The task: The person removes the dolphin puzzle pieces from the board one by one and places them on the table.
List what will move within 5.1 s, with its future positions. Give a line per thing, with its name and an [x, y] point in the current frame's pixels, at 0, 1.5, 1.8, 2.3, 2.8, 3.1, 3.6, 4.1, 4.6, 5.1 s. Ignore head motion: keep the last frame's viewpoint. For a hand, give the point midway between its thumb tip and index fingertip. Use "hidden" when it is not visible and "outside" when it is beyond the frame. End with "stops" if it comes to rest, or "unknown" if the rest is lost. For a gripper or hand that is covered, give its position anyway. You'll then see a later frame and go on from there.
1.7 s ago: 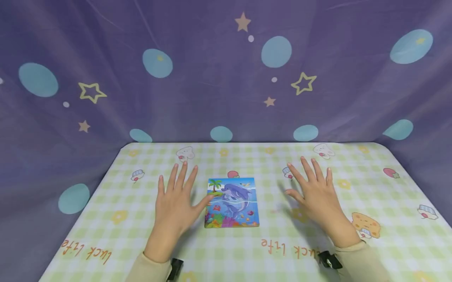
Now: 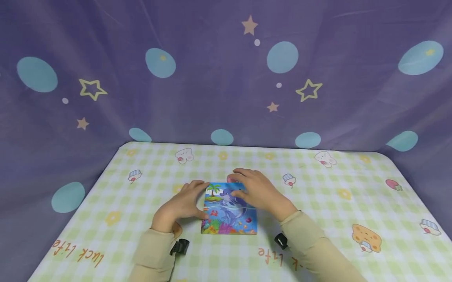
palm tree puzzle piece: [214, 190] [214, 190] [215, 190] [214, 191] [215, 190] [215, 188] [215, 189] [222, 181] [238, 174] [255, 170]
right hand: [224, 187] [209, 194] [209, 194] [209, 194] [210, 189] [211, 188] [212, 188] [219, 178] [235, 171] [253, 165]

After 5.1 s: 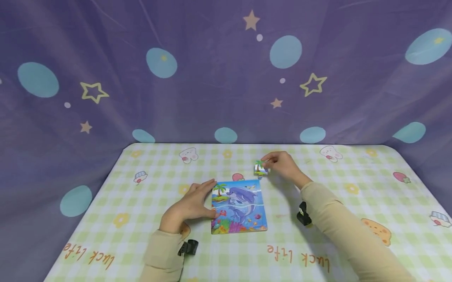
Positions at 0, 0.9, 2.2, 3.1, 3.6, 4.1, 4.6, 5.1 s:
right hand: [258, 163] [264, 165] [234, 177] [225, 192] [224, 192] [225, 187] stops

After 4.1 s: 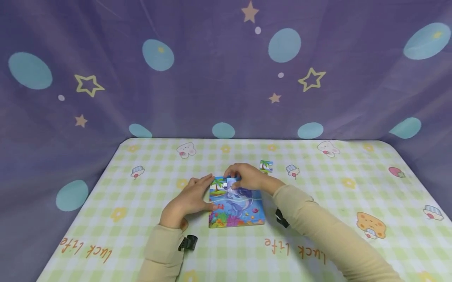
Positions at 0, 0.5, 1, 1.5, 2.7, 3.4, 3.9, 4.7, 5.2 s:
dolphin head puzzle piece: [232, 183] [232, 182] [232, 182] [232, 182] [233, 182] [237, 178] [252, 169] [282, 157] [285, 164]
right hand: [222, 182] [224, 183] [224, 183] [224, 183] [226, 182] [228, 175] [247, 165] [277, 154] [281, 161]

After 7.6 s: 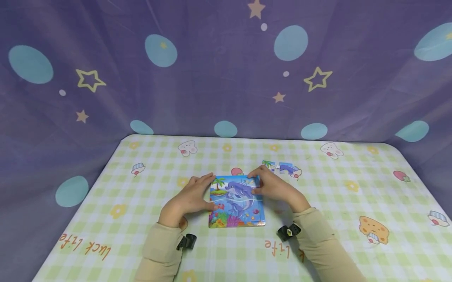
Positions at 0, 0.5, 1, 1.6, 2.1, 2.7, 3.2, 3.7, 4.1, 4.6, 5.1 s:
sky and dolphin back puzzle piece: [250, 183] [250, 183] [250, 183] [250, 183] [252, 181] [268, 172] [280, 167] [291, 164] [302, 163] [310, 163] [317, 162]
right hand: [245, 185] [245, 185] [246, 185] [246, 183] [248, 176] [264, 167] [277, 162] [290, 159] [299, 157] [308, 157] [316, 156]

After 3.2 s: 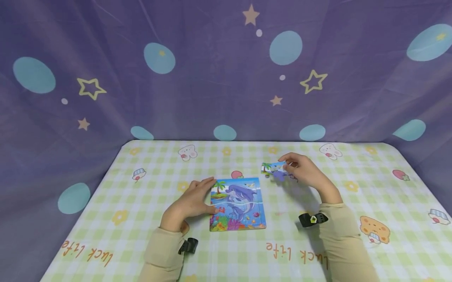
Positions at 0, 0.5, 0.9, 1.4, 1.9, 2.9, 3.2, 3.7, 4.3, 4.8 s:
sky and dolphin back puzzle piece: [279, 169] [290, 166] [301, 164] [308, 164] [316, 163] [306, 170] stops
right hand: [276, 163] [288, 160] [298, 158] [306, 158] [314, 158] [305, 164] [306, 164] [301, 159] [283, 160] [270, 162]

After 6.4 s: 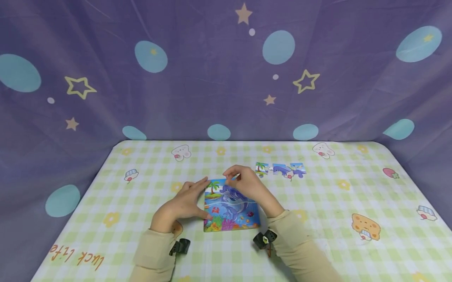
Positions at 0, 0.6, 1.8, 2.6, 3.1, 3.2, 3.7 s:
blue sea puzzle piece: [213, 204] [213, 204] [213, 203] [213, 203] [215, 200] [217, 200] [238, 193]
right hand: [220, 179] [212, 194] [210, 201] [210, 197] [212, 194] [214, 193] [233, 184]

